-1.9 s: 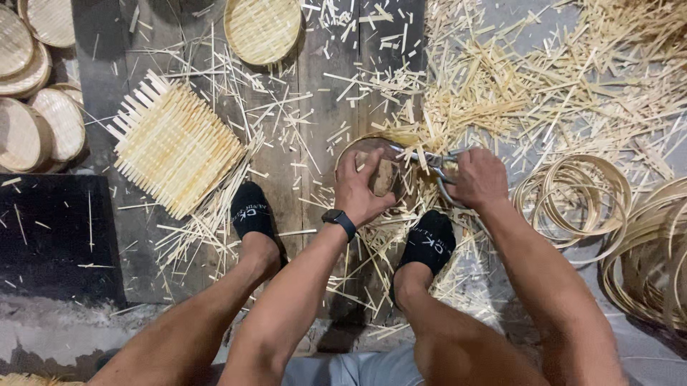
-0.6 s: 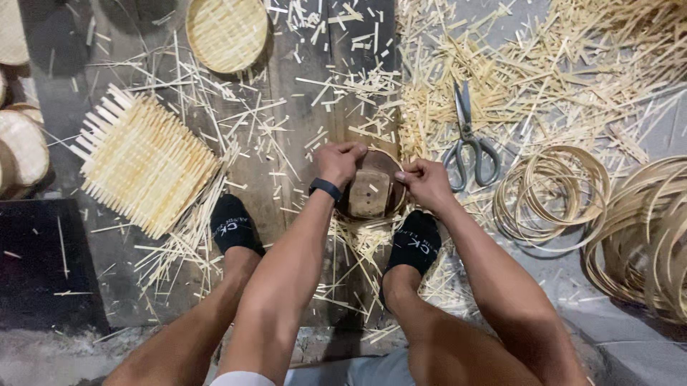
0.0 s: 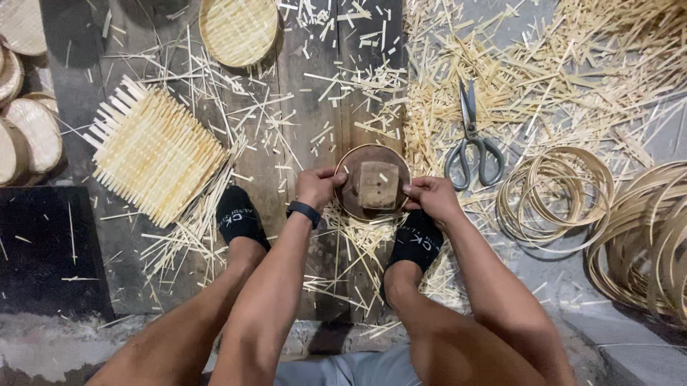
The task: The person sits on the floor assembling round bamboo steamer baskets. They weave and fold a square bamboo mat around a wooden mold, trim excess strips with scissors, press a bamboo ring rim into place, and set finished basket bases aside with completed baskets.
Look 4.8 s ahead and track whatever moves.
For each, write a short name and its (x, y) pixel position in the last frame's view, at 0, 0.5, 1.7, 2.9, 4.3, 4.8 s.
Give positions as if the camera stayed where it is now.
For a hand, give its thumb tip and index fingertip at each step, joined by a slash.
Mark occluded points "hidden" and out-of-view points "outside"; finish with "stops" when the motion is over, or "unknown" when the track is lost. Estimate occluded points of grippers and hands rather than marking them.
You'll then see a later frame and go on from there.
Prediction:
round wooden mold with block handle: (374, 183) (372, 178) (405, 214) (392, 193) (364, 158) (359, 162)
round woven bamboo basket: (372, 183) (370, 178) (339, 157) (233, 14) stops
woven bamboo mat / basket base: (159, 153) (159, 153) (159, 153) (159, 153) (163, 136) (228, 111)
left hand: (344, 175)/(341, 171) (352, 195)/(352, 195) (372, 189)/(366, 168) (356, 146)/(348, 159) (200, 156)/(197, 150) (277, 174)/(281, 160)
right hand: (404, 186)/(404, 186) (398, 195)/(398, 201) (427, 215)/(412, 201) (420, 187)/(397, 175) (408, 177)/(400, 188) (430, 164)/(407, 165)

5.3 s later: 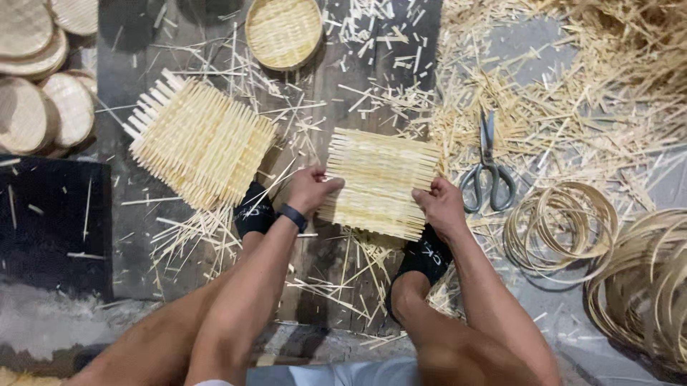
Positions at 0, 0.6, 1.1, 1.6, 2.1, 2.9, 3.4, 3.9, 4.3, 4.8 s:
thin bamboo ring: hidden (561, 236) (563, 235) (442, 209) (399, 197) (378, 181) (380, 176) (382, 178) (384, 185) (385, 188)
left hand: (343, 182)/(331, 171) (316, 181)/(301, 165) (326, 162)/(319, 150) (389, 151)/(399, 169) (350, 142)/(357, 159) (341, 170)/(337, 162) (343, 170)/(339, 162) (345, 171)/(341, 164) (371, 150)/(368, 141) (380, 148)/(381, 144)
right hand: (415, 193)/(417, 185) (562, 235)/(584, 235) (586, 223)/(594, 216) (535, 183)/(523, 173) (466, 161)/(445, 183) (415, 180)/(423, 176) (416, 174)/(422, 170) (418, 176)/(424, 171) (366, 213)/(385, 174) (356, 227)/(369, 184)

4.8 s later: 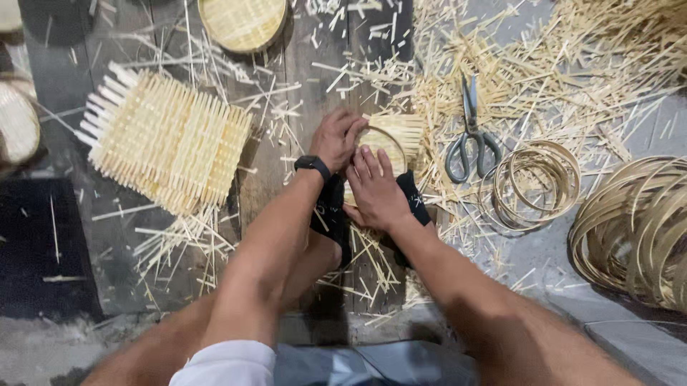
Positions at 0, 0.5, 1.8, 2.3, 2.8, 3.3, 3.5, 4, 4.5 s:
large metal scissors: (471, 131) (471, 131) (473, 150) (425, 159) (432, 155) (421, 150) (420, 151) (414, 149) (410, 149)
round wooden mold with block handle: hidden hidden (370, 154) (371, 157) (368, 160) (360, 160) (365, 161) (367, 168) (358, 162)
left hand: (361, 123)/(361, 119) (362, 122)/(356, 127) (384, 177)/(377, 139) (379, 180)/(374, 135) (363, 186)/(381, 144) (379, 182)/(355, 138) (372, 190)/(367, 142) (363, 201)/(385, 157) (360, 183)/(356, 138)
right hand: (346, 208)/(353, 162) (374, 124)/(381, 146) (454, 178)/(457, 171) (435, 175)/(455, 163) (434, 166)/(456, 159) (430, 167)/(451, 150) (436, 163)/(444, 153) (422, 166)/(444, 148) (417, 168)/(441, 155)

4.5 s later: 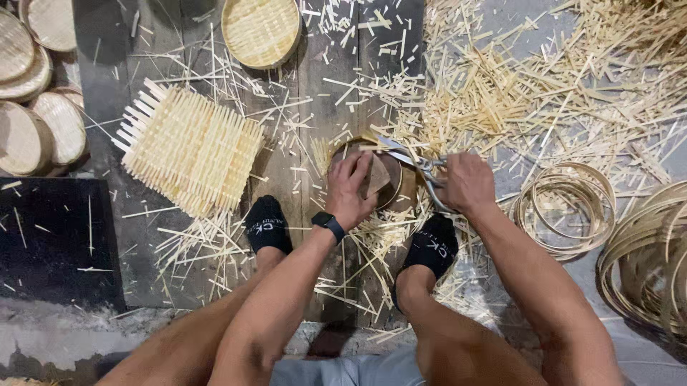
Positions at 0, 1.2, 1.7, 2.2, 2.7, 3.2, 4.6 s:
large metal scissors: (424, 164) (425, 166) (434, 170) (428, 166) (462, 160) (466, 162) (476, 150)
round wooden mold with block handle: (369, 176) (371, 180) (371, 181) (371, 181) (375, 182) (374, 185) (388, 184)
woven bamboo mat / basket base: (369, 176) (371, 180) (371, 180) (371, 181) (376, 182) (375, 185) (389, 188)
left hand: (371, 196)/(368, 151) (377, 209)/(377, 153) (370, 211)/(391, 167) (383, 205)/(372, 150) (388, 203)/(368, 156) (382, 191)/(346, 151) (354, 176)/(353, 173)
right hand: (432, 184)/(458, 172) (446, 176)/(457, 166) (444, 177)/(461, 169) (432, 185)/(458, 165) (457, 175)/(482, 176) (465, 187)/(477, 189) (428, 193)/(422, 196)

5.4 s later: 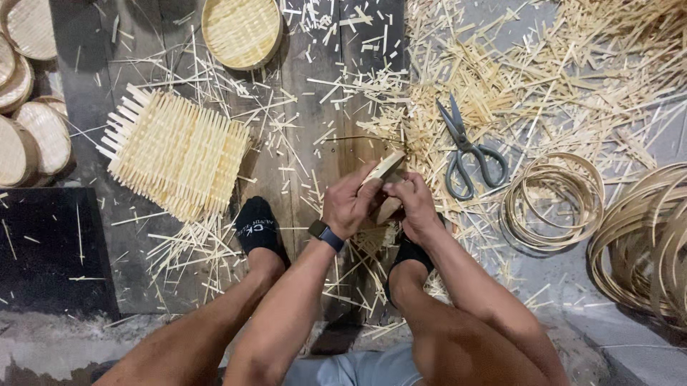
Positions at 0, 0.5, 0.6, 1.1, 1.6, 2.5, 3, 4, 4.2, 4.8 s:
round wooden mold with block handle: (389, 195) (415, 209) (411, 212) (419, 215) (421, 217) (362, 161) hidden hidden hidden hidden
woven bamboo mat / basket base: (380, 176) (342, 160) (341, 158) (235, 10) (236, 13) (236, 23) stops
square woven bamboo mat: (177, 153) (177, 153) (177, 153) (177, 153) (177, 153) (181, 140) (360, 164) (353, 174) stops
thin bamboo ring: hidden hidden hidden hidden hidden hidden hidden (556, 203) (548, 199) (503, 247)
left hand: (374, 183)/(373, 163) (349, 168)/(334, 161) (364, 198)/(362, 173) (256, 76)/(265, 55) (258, 76)/(265, 55) (242, 161)/(211, 135) (362, 221)/(372, 195) (268, 170)/(253, 160) (272, 168)/(258, 158) (441, 141)/(449, 147)
right hand: (387, 182)/(393, 171) (444, 208)/(423, 187) (442, 208)/(420, 190) (448, 211)/(427, 202) (450, 213)/(430, 204) (400, 165)/(394, 167) (393, 169)/(397, 158) (577, 204)/(606, 197) (564, 189)/(578, 180) (490, 202)/(503, 188)

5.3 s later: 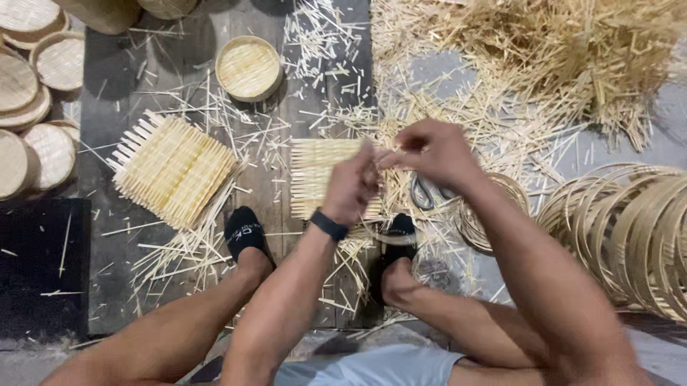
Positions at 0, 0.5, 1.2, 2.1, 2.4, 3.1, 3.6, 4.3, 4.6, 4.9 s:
thin bamboo ring: (399, 200) (360, 193) (344, 184) (336, 186) (341, 188) (338, 186) (342, 189) hidden hidden hidden
left hand: (356, 137)/(372, 163) (334, 143)/(327, 162) (298, 154)/(303, 158) (305, 186)/(299, 181) (308, 187)/(303, 184) (325, 160)/(324, 153) (334, 157)/(336, 158) (341, 173)/(333, 156) (329, 212)/(334, 205) (353, 204)/(317, 168)
right hand: (387, 162)/(402, 150) (392, 148)/(394, 172) (381, 165)/(383, 163) (367, 174)/(371, 170) (370, 175)/(374, 172) (341, 205)/(349, 163) (327, 221)/(332, 190) (428, 154)/(439, 159) (435, 198)/(446, 201) (419, 202)/(438, 184)

